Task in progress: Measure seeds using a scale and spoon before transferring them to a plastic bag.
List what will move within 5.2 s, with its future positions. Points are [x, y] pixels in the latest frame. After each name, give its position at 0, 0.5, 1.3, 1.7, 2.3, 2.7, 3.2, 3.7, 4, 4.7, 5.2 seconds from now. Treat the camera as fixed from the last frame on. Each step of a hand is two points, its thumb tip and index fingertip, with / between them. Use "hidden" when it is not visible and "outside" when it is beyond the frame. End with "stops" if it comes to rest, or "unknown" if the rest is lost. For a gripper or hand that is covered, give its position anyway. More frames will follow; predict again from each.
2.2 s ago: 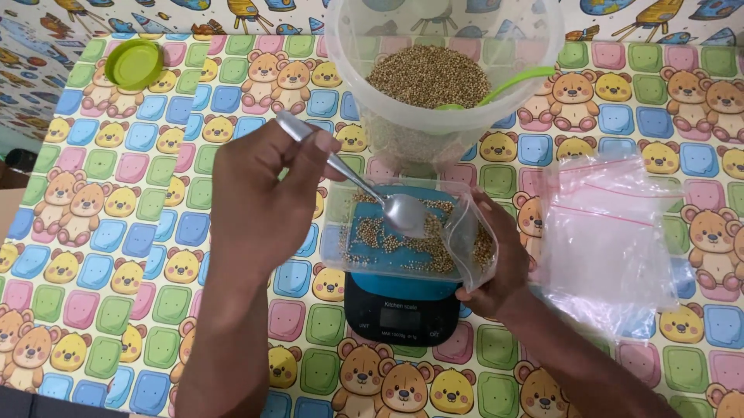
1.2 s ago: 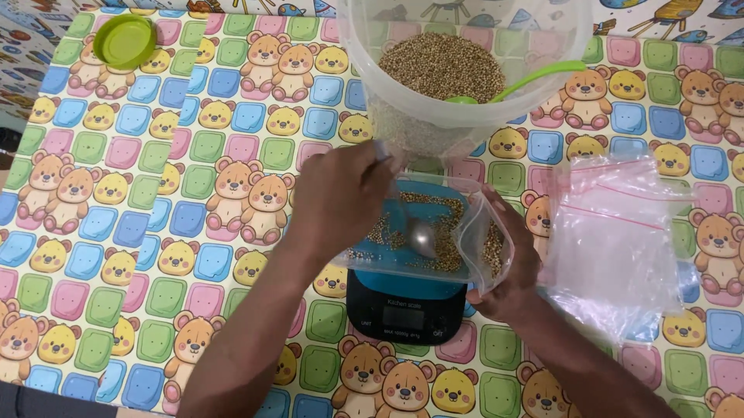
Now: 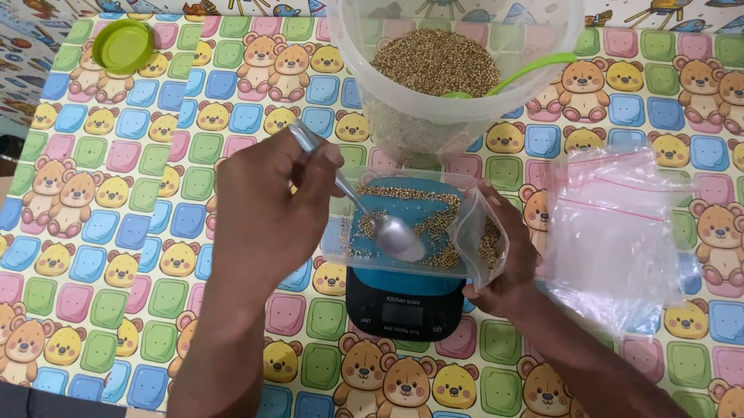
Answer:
metal spoon: [358, 202] [415, 212] [407, 195] [359, 194] [418, 214] [408, 246] [425, 237] [356, 224] [357, 222] [388, 226] [419, 233]
left hand: [333, 156]/[340, 169] [397, 164]/[396, 186] [380, 168]/[379, 182] [340, 160]/[344, 173] [410, 208]/[416, 199] [386, 249]/[399, 238] [400, 286]/[423, 262] [344, 289]/[343, 268] [353, 272]/[353, 261] [381, 272]/[387, 264] [399, 283]/[422, 263]
right hand: [464, 285]/[487, 199] [456, 304]/[488, 192] [463, 285]/[489, 199] [460, 286]/[485, 200] [464, 285]/[491, 201] [456, 303]/[490, 194] [455, 301]/[490, 196] [465, 288]/[491, 202] [463, 290]/[489, 200] [461, 288]/[486, 202] [457, 300]/[487, 198]

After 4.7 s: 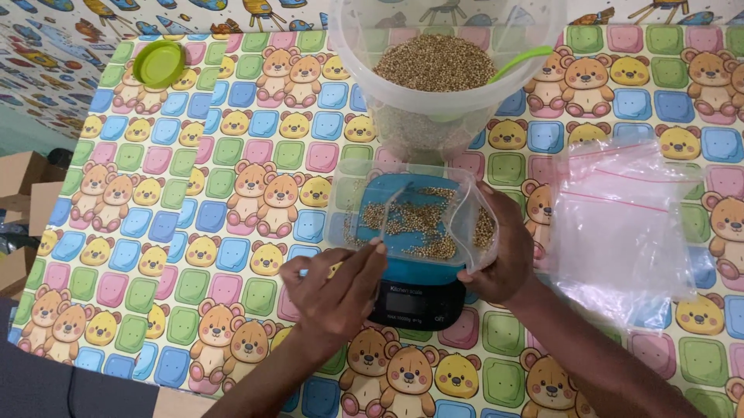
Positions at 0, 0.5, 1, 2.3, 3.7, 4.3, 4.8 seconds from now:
metal spoon: [387, 211] [412, 214] [416, 215] [365, 222] [369, 202] [351, 177] [393, 192]
left hand: [381, 255]/[385, 245] [394, 261]/[413, 241] [393, 255]/[417, 237] [343, 247]/[347, 231] [327, 185]/[331, 180] [332, 152]/[333, 155] [371, 158]/[379, 173]

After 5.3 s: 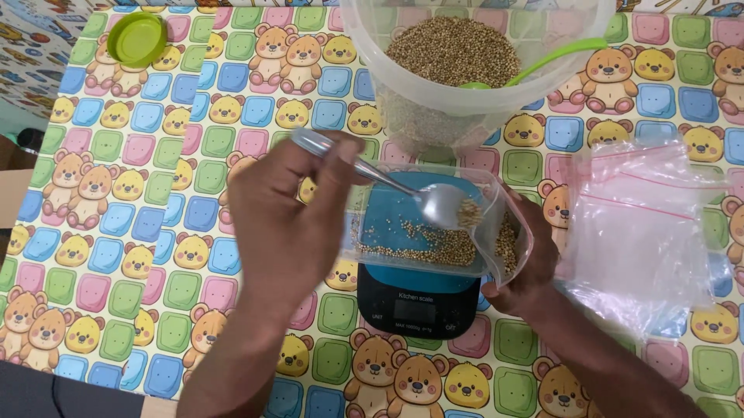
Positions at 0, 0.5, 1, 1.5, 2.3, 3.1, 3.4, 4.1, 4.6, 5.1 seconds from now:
metal spoon: [391, 182] [362, 191] [422, 207] [377, 178] [367, 205] [378, 177] [435, 204] [384, 211] [410, 203] [394, 185]
left hand: [358, 151]/[351, 178] [338, 156]/[339, 160] [403, 172]/[409, 187] [337, 142]/[346, 145] [351, 167]/[352, 170] [338, 140]/[351, 142] [409, 194]/[413, 181] [373, 177]/[369, 182] [381, 166]/[388, 184] [359, 157]/[367, 168]
right hand: [485, 286]/[509, 197] [482, 285]/[508, 196] [474, 301]/[513, 186] [483, 285]/[506, 193] [483, 284]/[510, 194] [483, 284]/[509, 192] [483, 285]/[504, 194] [485, 285]/[513, 195] [470, 298]/[510, 184] [482, 285]/[508, 192]

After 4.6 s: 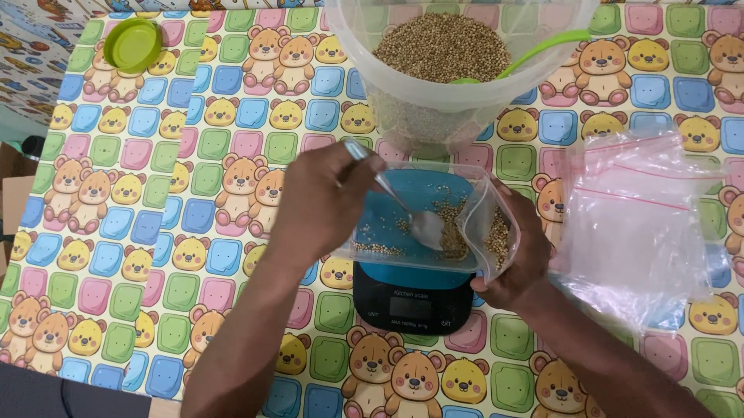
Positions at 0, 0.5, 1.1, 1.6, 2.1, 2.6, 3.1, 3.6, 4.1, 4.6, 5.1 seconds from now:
metal spoon: [399, 200] [377, 181] [357, 182] [406, 203] [363, 177] [363, 182] [415, 206] [366, 178] [408, 204] [364, 204] [404, 204]
left hand: [369, 163]/[377, 181] [342, 153]/[351, 165] [334, 147]/[339, 156] [380, 164]/[390, 182] [321, 143]/[332, 145] [332, 154]/[335, 151] [395, 173]/[402, 186] [330, 142]/[342, 149] [376, 191]/[378, 193] [352, 166]/[350, 176] [370, 167]/[380, 183]
right hand: [461, 293]/[500, 179] [473, 280]/[497, 187] [472, 280]/[497, 188] [462, 294]/[499, 180] [472, 279]/[496, 188] [472, 279]/[494, 189] [465, 290]/[499, 186] [472, 281]/[498, 189] [468, 282]/[492, 189] [474, 281]/[498, 191] [462, 291]/[496, 178]

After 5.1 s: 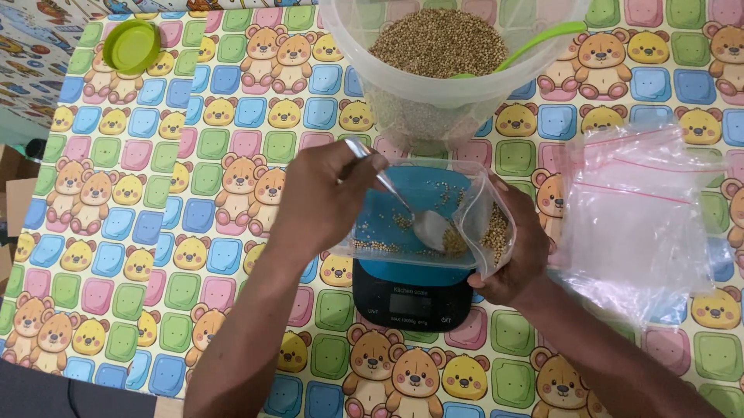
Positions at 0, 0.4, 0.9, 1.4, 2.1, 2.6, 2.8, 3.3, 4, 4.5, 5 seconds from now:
metal spoon: [402, 200] [360, 175] [371, 190] [399, 206] [369, 170] [430, 212] [361, 189] [404, 201] [363, 208] [413, 228] [354, 232]
left hand: [368, 163]/[378, 180] [321, 136]/[333, 149] [343, 164]/[344, 171] [378, 164]/[377, 188] [332, 130]/[345, 143] [401, 203]/[404, 196] [330, 160]/[326, 186] [386, 182]/[394, 202] [318, 184]/[334, 201] [381, 229]/[385, 221] [352, 245]/[347, 251]
right hand: [462, 287]/[496, 173] [472, 276]/[497, 185] [470, 278]/[493, 184] [460, 291]/[498, 175] [469, 283]/[498, 182] [471, 278]/[492, 182] [470, 278]/[495, 186] [460, 290]/[497, 176] [459, 290]/[497, 182] stops

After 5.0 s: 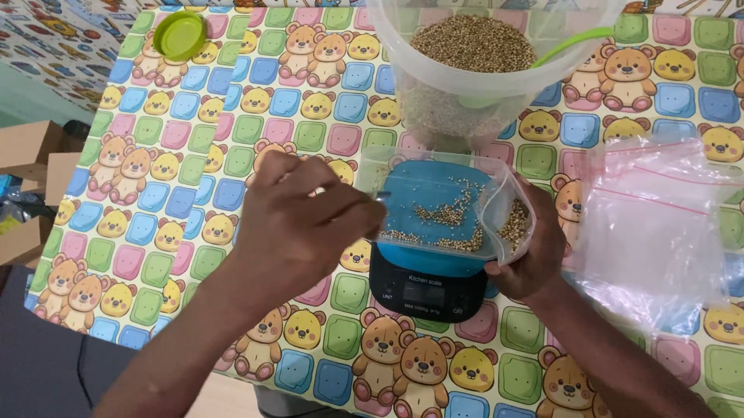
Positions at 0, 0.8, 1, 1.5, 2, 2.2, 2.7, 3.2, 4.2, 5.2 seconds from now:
metal spoon: [381, 200] [375, 203] [373, 204] [395, 204] [390, 197] [378, 179] [374, 192] [417, 227] [455, 204] [427, 212]
left hand: [378, 212]/[373, 216] [382, 208]/[384, 203] [371, 181]/[370, 182] [376, 181]/[384, 194] [354, 173]/[369, 189] [336, 152]/[354, 164] [333, 193]/[340, 189] [383, 211]/[393, 219] [423, 202]/[427, 195] [401, 192]/[410, 201]
right hand: [486, 264]/[515, 178] [458, 253]/[513, 178] [457, 252]/[514, 180] [462, 276]/[517, 174] [476, 281]/[514, 174] [471, 280]/[513, 171] [482, 266]/[517, 178] [471, 275]/[515, 168] [481, 266]/[512, 178] [476, 279]/[519, 171]

